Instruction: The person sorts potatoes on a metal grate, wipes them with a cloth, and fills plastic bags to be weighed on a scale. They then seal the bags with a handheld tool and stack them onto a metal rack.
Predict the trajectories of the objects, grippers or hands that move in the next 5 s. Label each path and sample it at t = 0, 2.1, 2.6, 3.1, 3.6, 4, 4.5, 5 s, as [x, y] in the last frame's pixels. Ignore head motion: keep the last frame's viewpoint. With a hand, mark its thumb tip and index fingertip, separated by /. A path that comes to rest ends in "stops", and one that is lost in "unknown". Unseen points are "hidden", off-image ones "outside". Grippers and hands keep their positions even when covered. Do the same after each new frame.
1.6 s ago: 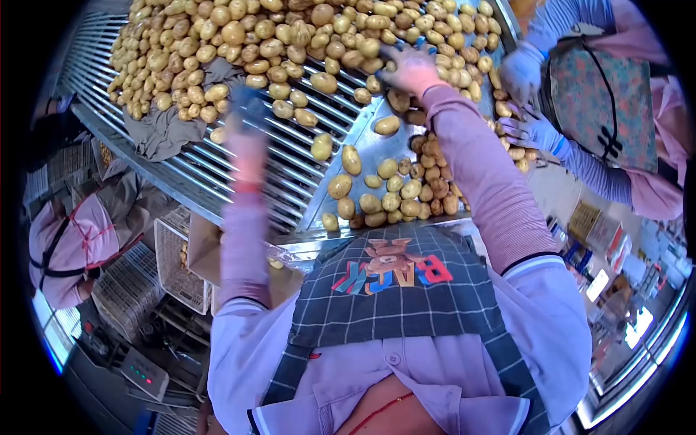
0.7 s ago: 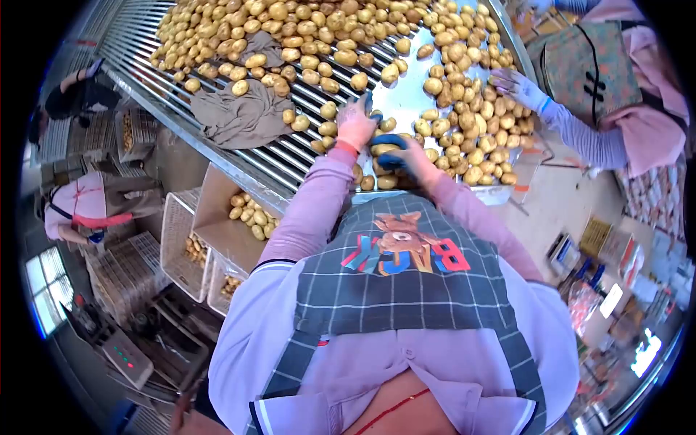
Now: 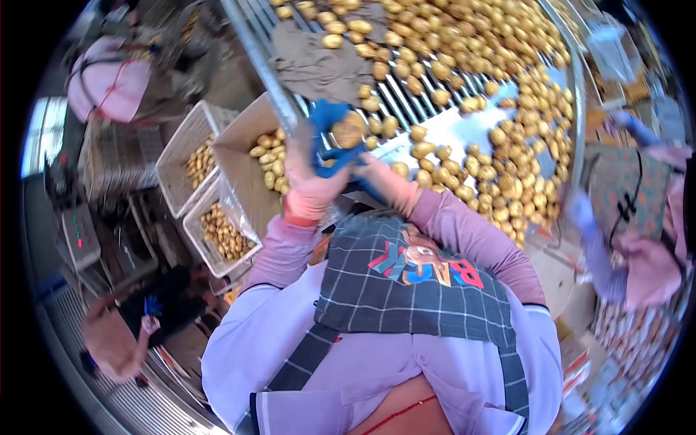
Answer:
large grey-brown cloth: [319, 65] [441, 118] [459, 59] outside [447, 7] [466, 58] [450, 110] [433, 110]
left hand: [355, 151]/[315, 106] [328, 91]/[336, 75] outside outside outside [460, 60]/[455, 44] [423, 131]/[432, 105] [410, 151]/[409, 130]
right hand: [341, 167]/[331, 157] [559, 165]/[541, 144] [577, 113]/[587, 81] [585, 4]/[573, 0] outside [473, 48]/[473, 38] [452, 121]/[454, 106] [435, 129]/[437, 118]

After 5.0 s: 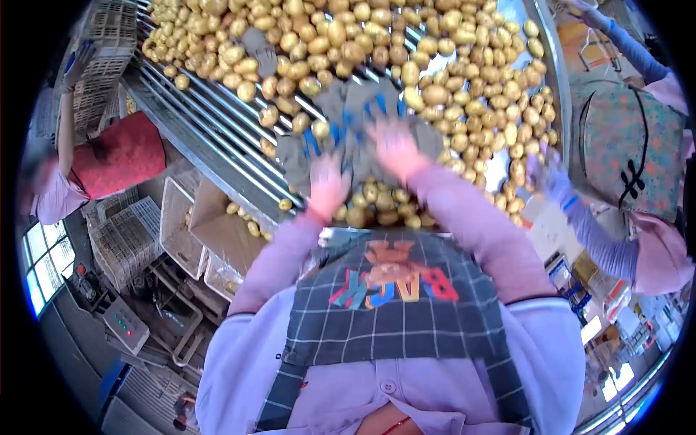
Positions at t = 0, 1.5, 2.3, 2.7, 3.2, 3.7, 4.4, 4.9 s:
large grey-brown cloth: [357, 130] [390, 125] outside [440, 46] [435, 98] [418, 131] [404, 86] [404, 86]
left hand: [352, 181]/[344, 158] [366, 119]/[370, 89] outside [432, 39]/[433, 11] [415, 123]/[427, 88] [375, 158]/[380, 129] [366, 209]/[356, 171] [376, 256]/[372, 232]
right hand: [367, 152]/[365, 136] [426, 126]/[424, 91] outside [439, 34]/[440, 17] [431, 132]/[431, 103] [422, 177]/[417, 135] [454, 246]/[466, 226] [505, 273]/[509, 269]

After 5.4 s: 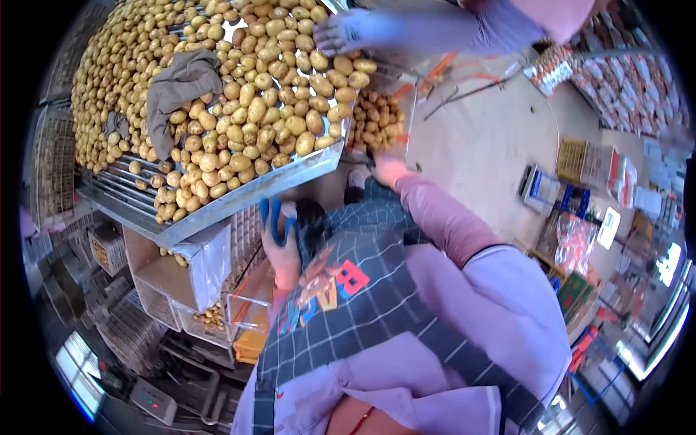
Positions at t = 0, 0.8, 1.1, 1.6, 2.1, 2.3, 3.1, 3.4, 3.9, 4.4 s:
clear orange-striped bag of potatoes: [376, 120] [380, 117] [402, 140] [470, 198] [488, 222] [478, 223] [462, 213] [459, 218] [466, 218] [468, 208]
metal bag-holder stand: [378, 130] [387, 134] [416, 153] [488, 207] [490, 235] [486, 233] [476, 225] [501, 227] [495, 222] [475, 222]
left hand: [288, 224]/[274, 205] [388, 313]/[380, 305] [457, 323]/[447, 319] [507, 261]/[498, 258] [490, 245]/[483, 237] [483, 243]/[479, 235] [484, 240]/[484, 236] [490, 250]/[487, 247] [495, 254]/[497, 248] [509, 256]/[502, 258]
right hand: [371, 163]/[374, 150] [367, 158]/[366, 153] [421, 187]/[417, 180] [516, 204]/[509, 200] [522, 209]/[519, 209] [520, 213]/[516, 211] [483, 190]/[477, 194] [512, 210]/[509, 195] [458, 254]/[452, 250] [468, 239]/[462, 237]

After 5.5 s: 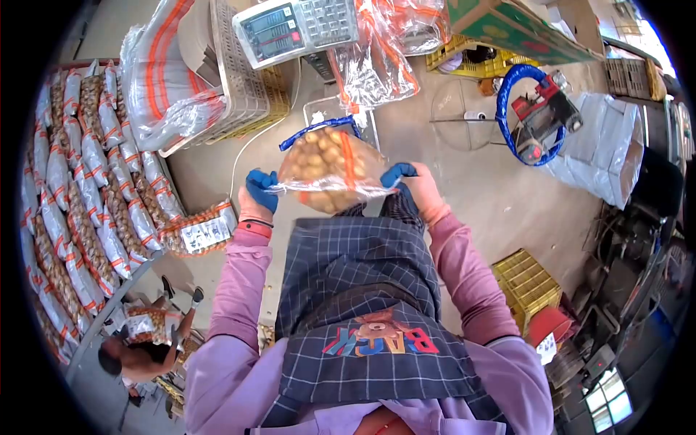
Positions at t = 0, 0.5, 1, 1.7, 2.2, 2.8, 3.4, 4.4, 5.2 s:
clear orange-striped bag of potatoes: [329, 169] [327, 170] [324, 153] stops
metal bag-holder stand: [455, 342] [455, 342] [455, 342] [455, 342] [455, 342] [455, 342] [455, 342] [448, 338] [447, 356]
empty clear orange-striped bag: [372, 67] [364, 50] [430, 164] [480, 382] [478, 374] [489, 357] [477, 346] [452, 341] [450, 374]
left hand: [259, 176]/[259, 182] [226, 160]/[217, 152] [426, 281]/[433, 248] [486, 355]/[492, 350] [490, 353]/[495, 345] [508, 333]/[507, 334] [494, 328]/[493, 328] [443, 334]/[438, 333] [340, 299]/[340, 297]
right hand: [401, 177]/[392, 173] [396, 55]/[388, 57] [467, 260]/[454, 255] [481, 370]/[495, 371] [473, 370]/[475, 368] [490, 359]/[488, 356] [470, 349]/[473, 348] [435, 361]/[439, 358] [414, 365]/[419, 363]

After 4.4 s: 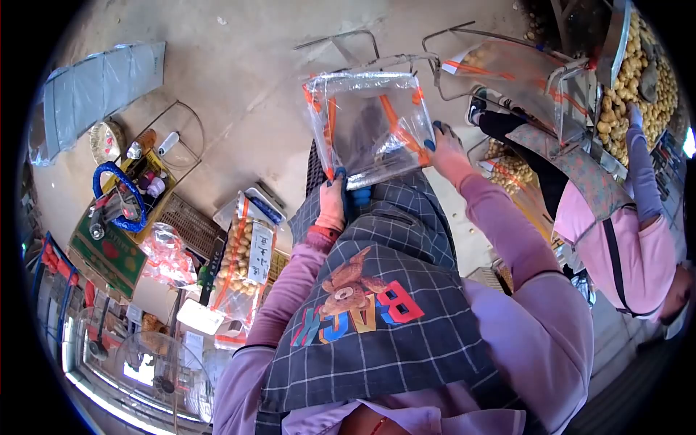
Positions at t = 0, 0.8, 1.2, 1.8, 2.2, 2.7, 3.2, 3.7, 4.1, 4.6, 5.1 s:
clear orange-striped bag of potatoes: [244, 261] [244, 261] [244, 261] [241, 256] [246, 258] [246, 263] [240, 271] [249, 266] [255, 262] [264, 250] [246, 252]
metal bag-holder stand: [367, 128] [393, 153] [472, 215] hidden hidden hidden hidden hidden hidden hidden hidden
empty clear orange-striped bag: [367, 126] [393, 149] [460, 215] hidden hidden hidden hidden hidden hidden hidden hidden
white paper label: hidden hidden hidden hidden hidden hidden hidden [120, 304] [144, 345] [237, 301] [206, 302]
left hand: [337, 169]/[343, 169] [297, 296]/[303, 287] [330, 318]/[335, 313] [240, 327]/[235, 328] [212, 322]/[207, 321] [232, 337]/[235, 333] [214, 334]/[217, 332] [232, 337]/[232, 334] [251, 338]/[251, 340] [261, 328]/[265, 326] [212, 310]/[208, 307]
right hand: [424, 143]/[431, 122] [411, 202]/[414, 187] [462, 251]/[467, 244] [401, 250]/[406, 244] [168, 296]/[167, 287] [108, 248]/[106, 240] [110, 289]/[110, 283] [122, 306]/[117, 298] [145, 346]/[142, 341] [222, 296]/[221, 288] [113, 229]/[101, 216]

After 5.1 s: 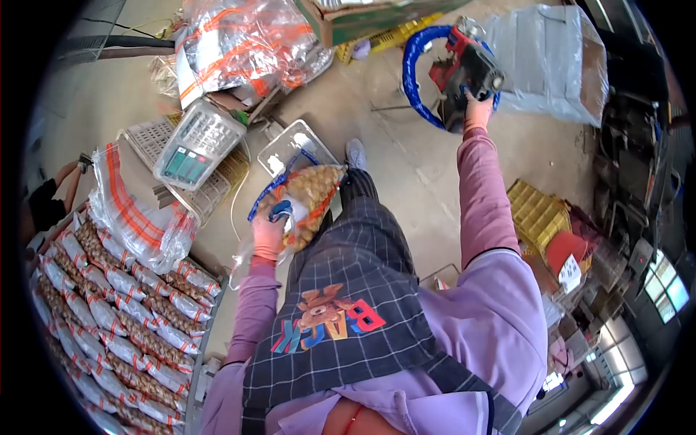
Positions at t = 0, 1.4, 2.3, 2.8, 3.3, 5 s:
clear orange-striped bag of potatoes: [299, 201] [261, 245] [266, 241] [241, 253] [314, 196] [273, 240]
white paper label: [294, 209] [248, 251] [247, 249] hidden hidden [267, 262]
red and black handheld bag stitcher: [465, 74] [303, 211] [281, 213] [250, 240] [227, 283] [397, 151]
left hand: [285, 223]/[274, 205] [289, 235]/[284, 227] [251, 278]/[248, 272] [239, 286]/[236, 280] [252, 280]/[239, 276] [244, 266]/[248, 258]
right hand: [466, 90]/[490, 88] [306, 235]/[310, 214] [278, 239]/[284, 219] [254, 267]/[254, 257] [235, 300]/[230, 288] [258, 251]/[262, 248]

